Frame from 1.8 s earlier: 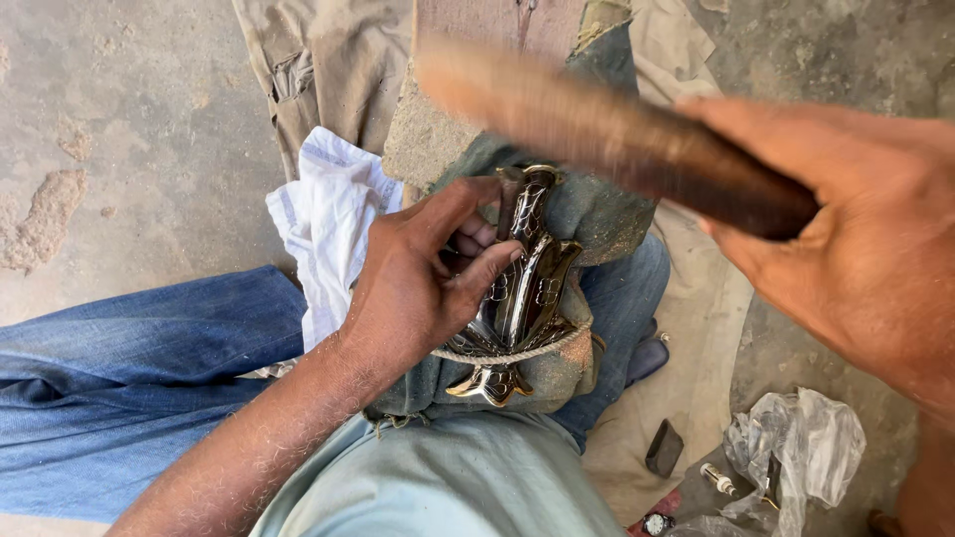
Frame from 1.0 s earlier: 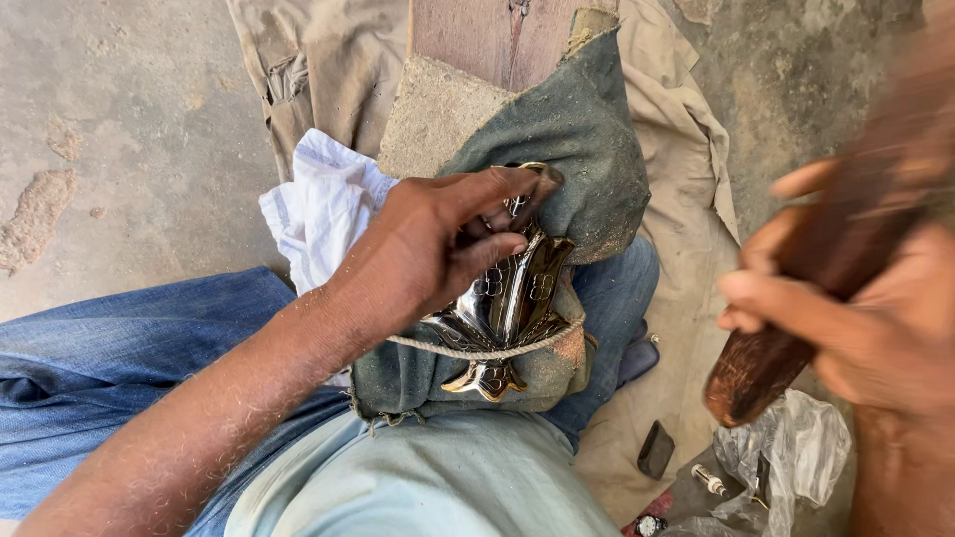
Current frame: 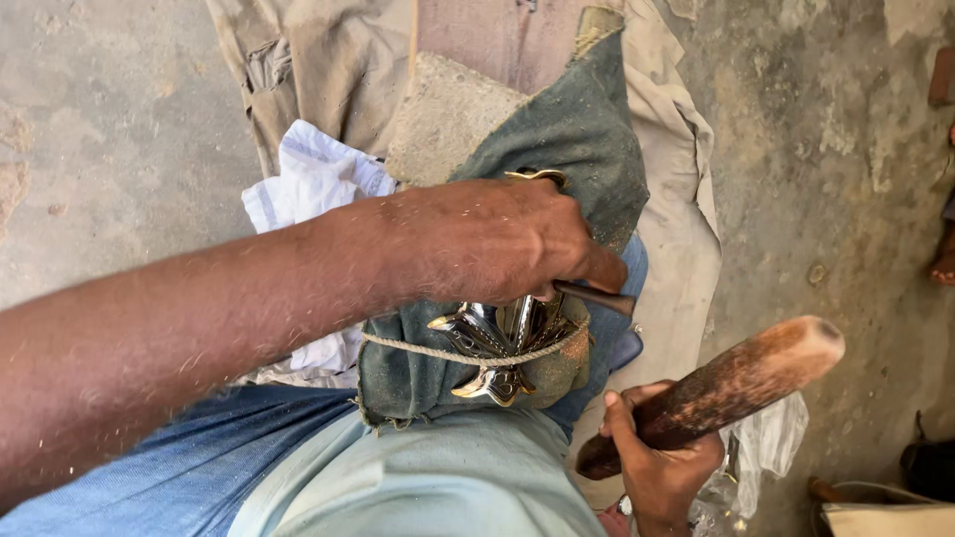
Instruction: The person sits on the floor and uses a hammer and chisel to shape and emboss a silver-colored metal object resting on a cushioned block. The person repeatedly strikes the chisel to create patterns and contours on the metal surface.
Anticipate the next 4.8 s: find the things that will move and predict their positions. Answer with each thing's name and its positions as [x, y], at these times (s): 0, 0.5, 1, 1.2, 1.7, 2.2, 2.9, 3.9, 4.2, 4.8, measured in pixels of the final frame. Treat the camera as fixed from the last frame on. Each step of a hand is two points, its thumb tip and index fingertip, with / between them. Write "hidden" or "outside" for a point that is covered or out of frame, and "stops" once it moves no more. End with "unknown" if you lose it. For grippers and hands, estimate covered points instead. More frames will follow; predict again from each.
wooden mallet stick: [713, 395] [692, 446] [720, 376] [678, 367] [699, 369] [800, 330] [785, 125] [696, 256] [684, 331] [667, 373]
small metal chisel: [585, 294] [569, 323] [588, 269] [585, 283] [589, 286] [570, 242] [517, 194] [542, 241] [551, 279] [547, 324]
left hand: [557, 302]/[622, 283] [555, 296]/[612, 320] [559, 284]/[637, 256] [559, 284]/[637, 275] [563, 277]/[626, 271] [552, 267]/[599, 219] [510, 240]/[516, 169] [523, 269]/[561, 217] [526, 299]/[588, 258] [525, 309]/[577, 310]
right hand: [606, 393]/[629, 387] [594, 396]/[628, 394] [608, 400]/[647, 368] [595, 398]/[625, 379] [611, 397]/[632, 389] [690, 337]/[750, 282] [725, 212]/[730, 158] [710, 320]/[743, 304] [655, 355]/[689, 340] [636, 363]/[666, 360]

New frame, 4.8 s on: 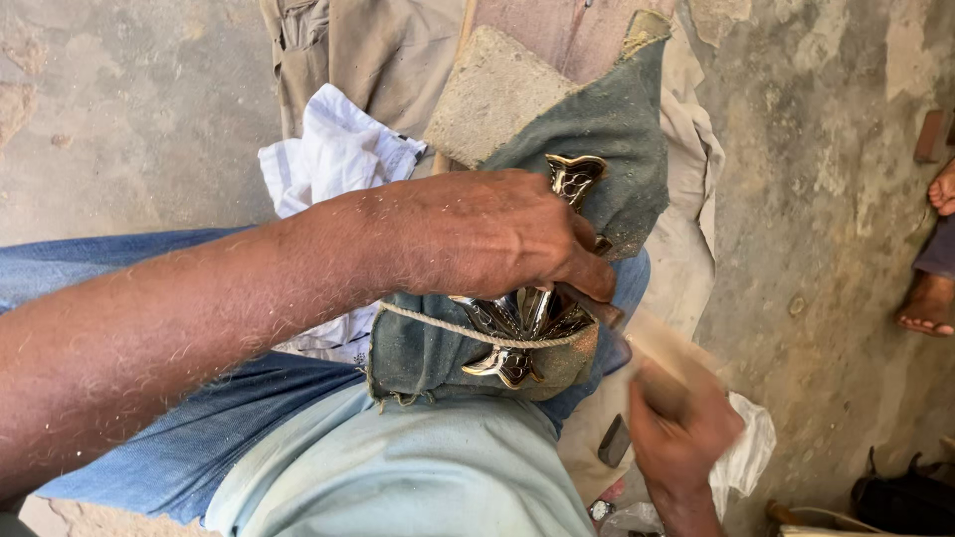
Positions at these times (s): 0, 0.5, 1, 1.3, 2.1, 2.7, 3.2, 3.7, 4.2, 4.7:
wooden mallet stick: [668, 373] [791, 339] [765, 327] [696, 302] [672, 167] [615, 106] [700, 178] [698, 297] [725, 301] [798, 195]
small metal chisel: [585, 301] [599, 219] [606, 242] [597, 232] [518, 184] [483, 167] [535, 176] [565, 243] [563, 242] [573, 195]
left hand: [566, 284]/[615, 291] [570, 249]/[628, 205] [565, 259]/[642, 224] [573, 253]/[636, 217] [520, 223]/[523, 153] [511, 211]/[482, 161] [526, 224]/[536, 150] [537, 257]/[595, 223] [534, 247]/[591, 238] [547, 232]/[587, 172]
right hand: [639, 361]/[669, 360] [657, 389]/[714, 339] [670, 356]/[719, 331] [677, 353]/[725, 313] [771, 217]/[770, 161] [732, 149]/[703, 104] [751, 237]/[760, 146] [696, 330]/[732, 302] [675, 331]/[718, 311] [721, 303]/[769, 265]

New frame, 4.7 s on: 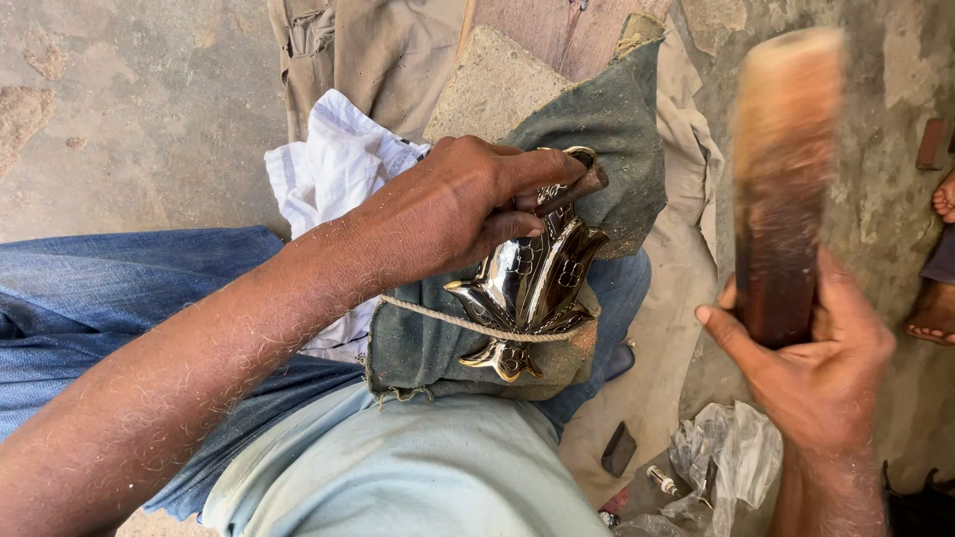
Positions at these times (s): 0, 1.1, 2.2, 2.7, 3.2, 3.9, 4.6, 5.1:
wooden mallet stick: [783, 194] [795, 93] [662, 33] [568, 34] [674, 186] [776, 301] [783, 178] [642, 156]
small metal chisel: [567, 194] [520, 181] [432, 190] [458, 181] [512, 198] [558, 261] [488, 182] [486, 183]
left hand: [542, 230]/[580, 171] [514, 228]/[522, 159] [474, 211]/[434, 199] [485, 224]/[454, 183] [513, 242]/[508, 178] [531, 282]/[575, 243] [496, 231]/[490, 161] [489, 229]/[484, 156]
right hand: [711, 300]/[756, 262] [733, 195]/[731, 123] [602, 75]/outside [614, 110]/[554, 25] [721, 237]/[723, 150] [685, 349]/[722, 331] [717, 296]/[761, 267] [729, 212]/[700, 127]

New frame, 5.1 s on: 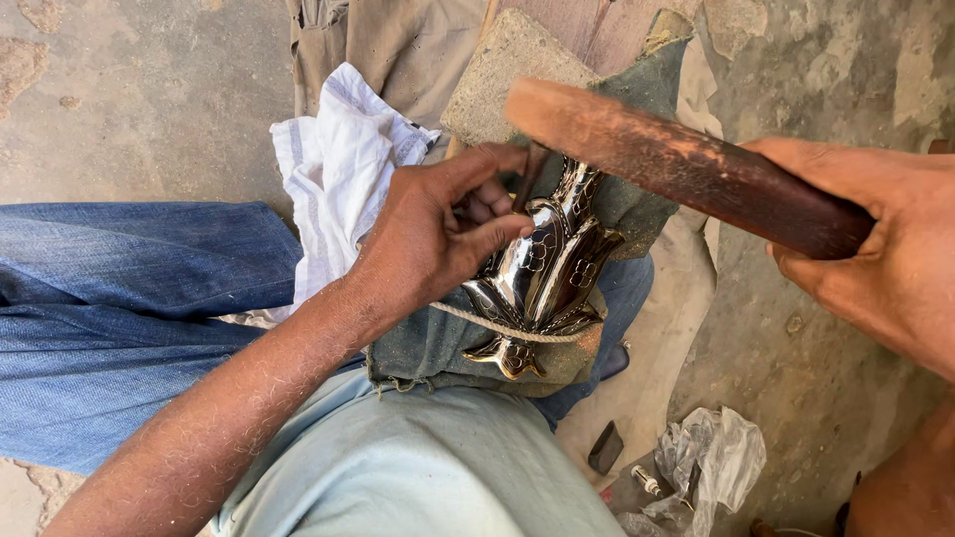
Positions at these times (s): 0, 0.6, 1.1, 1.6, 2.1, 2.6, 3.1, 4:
wooden mallet stick: [686, 167] [712, 53] [512, 40] [856, 159] [745, 343] [671, 364] [848, 326] [692, 184]
small metal chisel: [527, 180] [484, 183] [453, 194] [524, 199] [599, 259] [594, 279] [521, 194] [544, 201]
left hand: [525, 228]/[528, 152] [511, 226]/[487, 175] [495, 220]/[456, 207] [533, 241]/[539, 180] [573, 289]/[636, 247] [567, 294]/[626, 266] [529, 240]/[520, 186] [543, 249]/[541, 181]
right hand: [769, 232]/[752, 144] [692, 150]/[652, 55] [644, 141]/[592, 54] [749, 226]/[829, 124] [658, 395]/[701, 366] [643, 413]/[679, 395] [731, 382]/[781, 333] [798, 241]/[748, 150]

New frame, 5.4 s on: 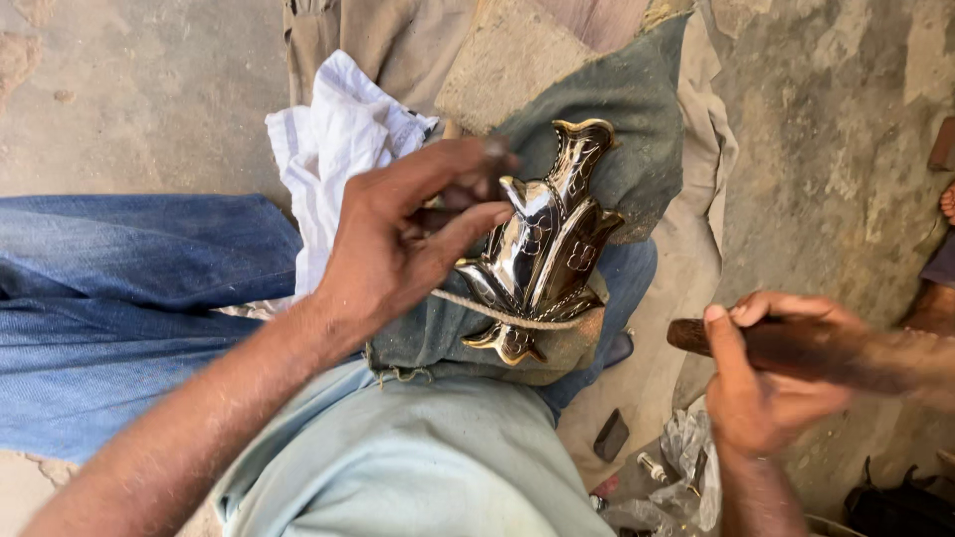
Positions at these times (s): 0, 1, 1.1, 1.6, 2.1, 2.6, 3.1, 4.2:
wooden mallet stick: [828, 352] [509, 54] [536, 30] [546, 107] [782, 91] hidden hidden hidden
small metal chisel: [494, 176] [459, 173] [460, 176] [459, 183] [404, 179] [494, 245] [516, 260] [513, 256]
left hand: [505, 222]/[509, 170] [482, 215]/[459, 168] [487, 216]/[457, 170] [483, 216]/[454, 184] [441, 210]/[408, 187] [508, 261]/[498, 226] [529, 271]/[519, 246] [526, 267]/[512, 238]
right hand: [718, 309]/[784, 306] [633, 87]/[581, 20] [623, 84]/[567, 13] [644, 102]/[592, 3] [710, 199]/[751, 151] [539, 409]/[567, 381] [526, 357]/[546, 330] [528, 344]/[544, 323]

